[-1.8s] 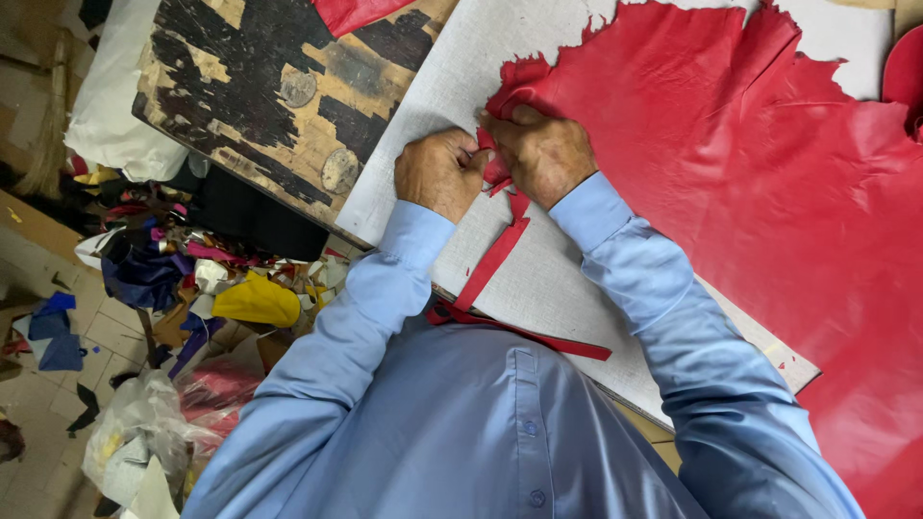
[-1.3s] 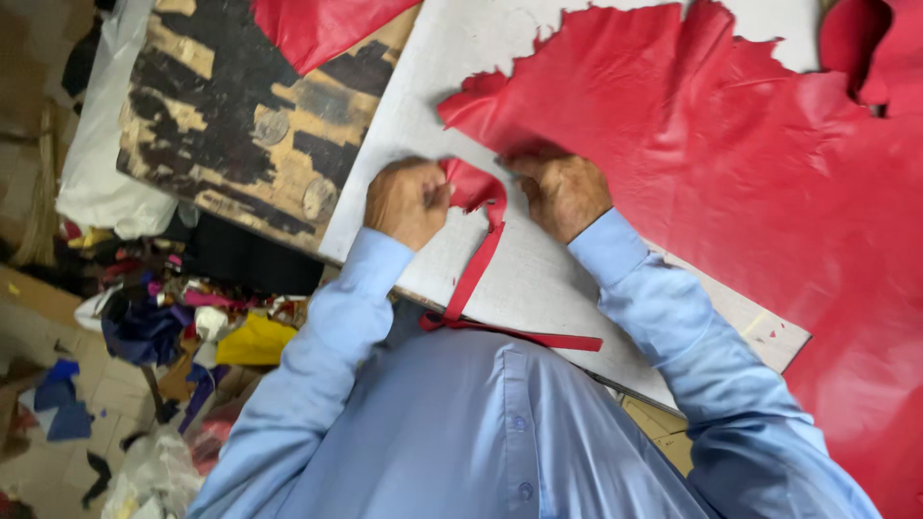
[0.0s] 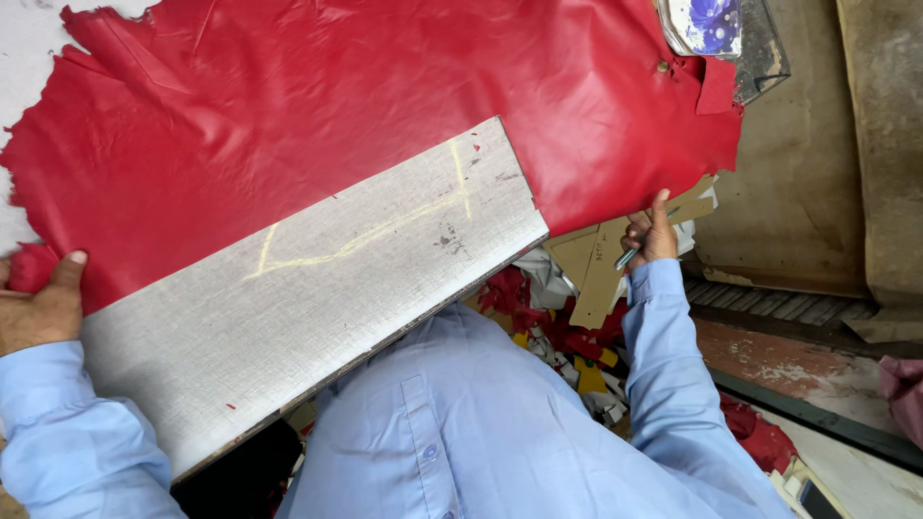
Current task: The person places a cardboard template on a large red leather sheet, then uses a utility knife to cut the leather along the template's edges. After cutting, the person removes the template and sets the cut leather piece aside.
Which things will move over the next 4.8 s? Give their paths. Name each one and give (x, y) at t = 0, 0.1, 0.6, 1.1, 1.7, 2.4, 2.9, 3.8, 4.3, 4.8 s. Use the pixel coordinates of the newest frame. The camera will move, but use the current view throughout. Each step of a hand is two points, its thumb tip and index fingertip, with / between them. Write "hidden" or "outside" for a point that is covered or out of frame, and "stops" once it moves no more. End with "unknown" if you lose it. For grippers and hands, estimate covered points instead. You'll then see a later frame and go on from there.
large red leather sheet: (375, 94) (374, 93) (354, 109) (328, 172) (266, 176) (274, 183) (342, 132) (285, 160) stops
teal utility knife: (627, 257) (621, 254) (777, 213) (686, 228) (497, 53) stops
right hand: (657, 194)/(646, 209) (654, 188)/(648, 213) (743, 186)/(750, 188) (653, 236)/(692, 238) (396, 156)/(402, 63) (173, 475)/(63, 417) (133, 266)/(44, 170) outside outside outside

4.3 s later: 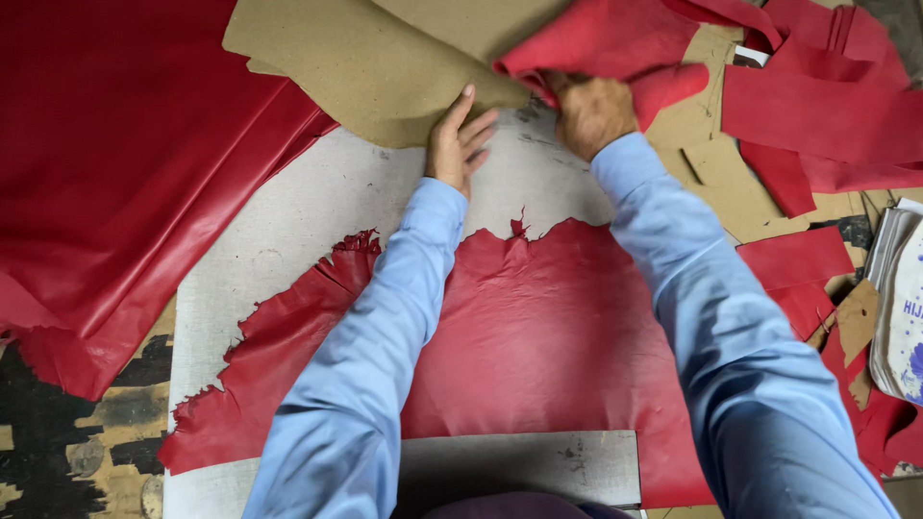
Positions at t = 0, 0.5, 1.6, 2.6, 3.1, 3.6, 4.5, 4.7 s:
curved red leather template strip: (779, 176) (779, 176) (779, 176) (630, 76) (404, 488) (465, 439) (485, 375) (475, 391)
wide red leather panel: (606, 43) (411, 51) (409, 104) (409, 104) (409, 104) hidden hidden hidden
large cardboard template: (375, 72) (338, 77) (295, 73) (295, 73) (295, 73) hidden hidden hidden
left hand: (459, 103)/(454, 116) (358, 126)/(340, 114) (405, 376)/(384, 356) (415, 383)/(386, 356) (308, 440)/(315, 393) (305, 423)/(282, 387) (303, 423)/(296, 403) (316, 423)/(312, 401)
right hand: (567, 105)/(547, 60) (422, 98)/(385, 68) (624, 106)/(650, 99) (620, 88)/(630, 93) outside (618, 407)/(609, 377) (633, 345)/(638, 340) (616, 354)/(634, 336)

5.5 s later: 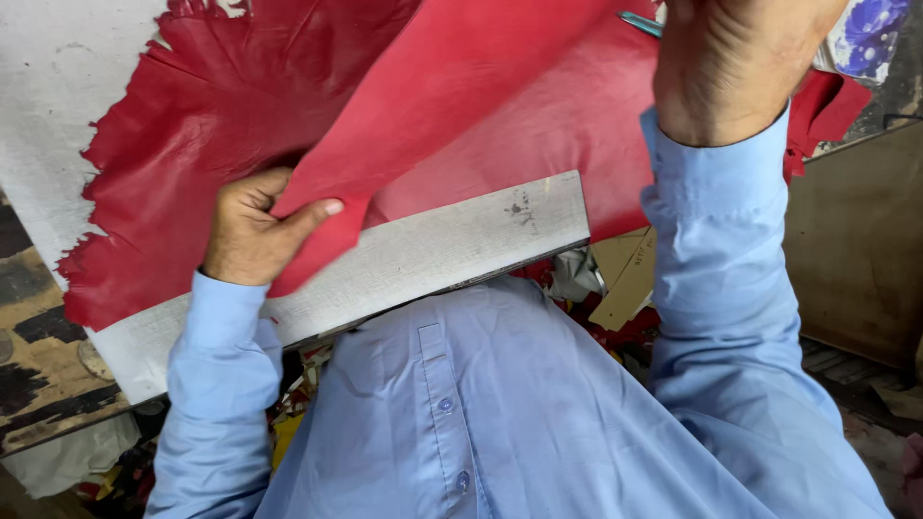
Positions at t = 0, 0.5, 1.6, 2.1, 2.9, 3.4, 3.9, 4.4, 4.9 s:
curved red leather template strip: (440, 79) (478, 137) (469, 139) (459, 137) (456, 130) (478, 140) (495, 120) (512, 94) (512, 94)
left hand: (343, 205)/(329, 186) (302, 183)/(281, 165) (273, 182)/(259, 170) (246, 184)/(241, 170) (247, 170)/(236, 164) (358, 226)/(319, 171) (425, 259)/(389, 175) stops
right hand: outside (632, 117)/(663, 94) (659, 123)/(662, 115) (675, 117)/(670, 108) (683, 103)/(683, 87) (678, 120)/(679, 108) (672, 109)/(675, 102) (519, 170)/(590, 92) (628, 126)/(698, 83)

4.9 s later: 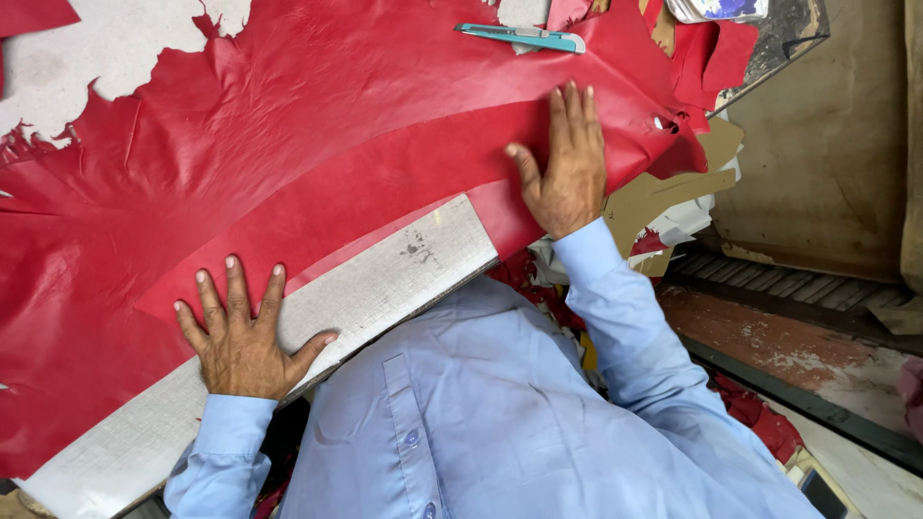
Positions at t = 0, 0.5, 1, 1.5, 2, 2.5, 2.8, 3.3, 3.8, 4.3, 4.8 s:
teal utility knife: (524, 37) (594, 51) (667, 65) (623, 121) (611, 31) (639, 121) (600, 131) (544, 140) (545, 147) (539, 171) (534, 190)
narrow brown cardboard strip: hidden hidden outside outside outside (654, 23) stops
left hand: (338, 338)/(276, 268) (463, 206)/(475, 178) (516, 162)/(530, 125) (515, 160)/(525, 128) (515, 161)/(529, 125) (512, 160)/(522, 121) (512, 161)/(520, 124) (514, 157)/(523, 116) (516, 154)/(527, 109) (522, 157)/(525, 105) (523, 158)/(525, 104)
right hand: (505, 147)/(555, 88) outside (626, 60)/(644, 38) (583, 118)/(599, 108) (605, 28)/outside (630, 103)/(621, 88) (603, 139)/(587, 121) (538, 139)/(547, 111) (540, 137)/(544, 113) (533, 163)/(539, 141) (529, 181)/(533, 162)

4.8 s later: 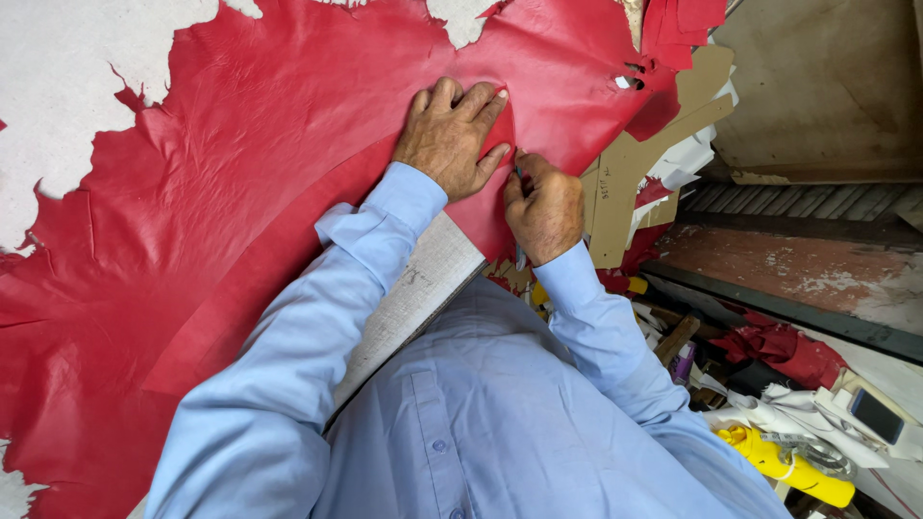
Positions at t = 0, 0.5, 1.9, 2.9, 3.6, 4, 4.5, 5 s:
teal utility knife: (522, 182) (531, 214) (472, 177) (530, 172) (346, 150) (346, 147) (392, 125) (466, 100)
left hand: (504, 151)/(498, 93) (476, 122)/(492, 99) (448, 224)/(417, 186) (438, 231)/(412, 193) (374, 214)/(351, 181) (375, 213)/(350, 173) stops
right hand: (514, 177)/(516, 155) (522, 196)/(520, 174) (505, 177)/(473, 171) (553, 163)/(527, 156) (365, 142)/(350, 143) (379, 142)/(351, 141) (425, 122)/(396, 120) (497, 98)/(467, 95)

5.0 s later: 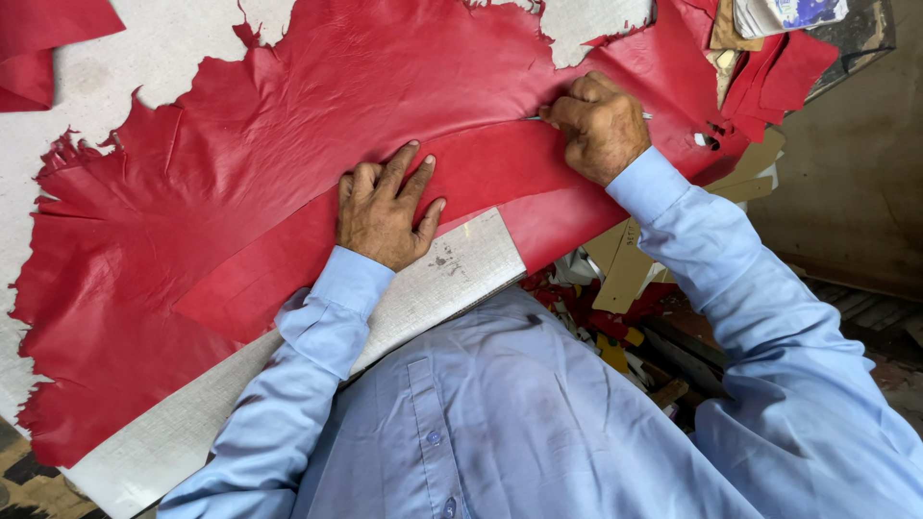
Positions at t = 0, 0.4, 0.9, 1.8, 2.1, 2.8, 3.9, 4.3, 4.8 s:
teal utility knife: (545, 118) (591, 117) (607, 113) (157, 299) (167, 297) (256, 225) (428, 132) (430, 119) (174, 323)
left hand: (442, 204)/(428, 161) (444, 204)/(432, 163) (430, 212)/(423, 170) (213, 337)/(188, 321) (221, 333)/(194, 317) (230, 325)/(202, 311) (241, 316)/(215, 302) (180, 335)/(153, 316) (160, 268)/(172, 253)
right hand: (575, 123)/(549, 115) (612, 121)/(601, 116) (643, 122)/(628, 123) (188, 287)/(146, 298) (208, 286)/(166, 288) (300, 220)/(257, 221) (457, 128)/(434, 129) (462, 122)/(441, 121) (181, 329)/(146, 304)

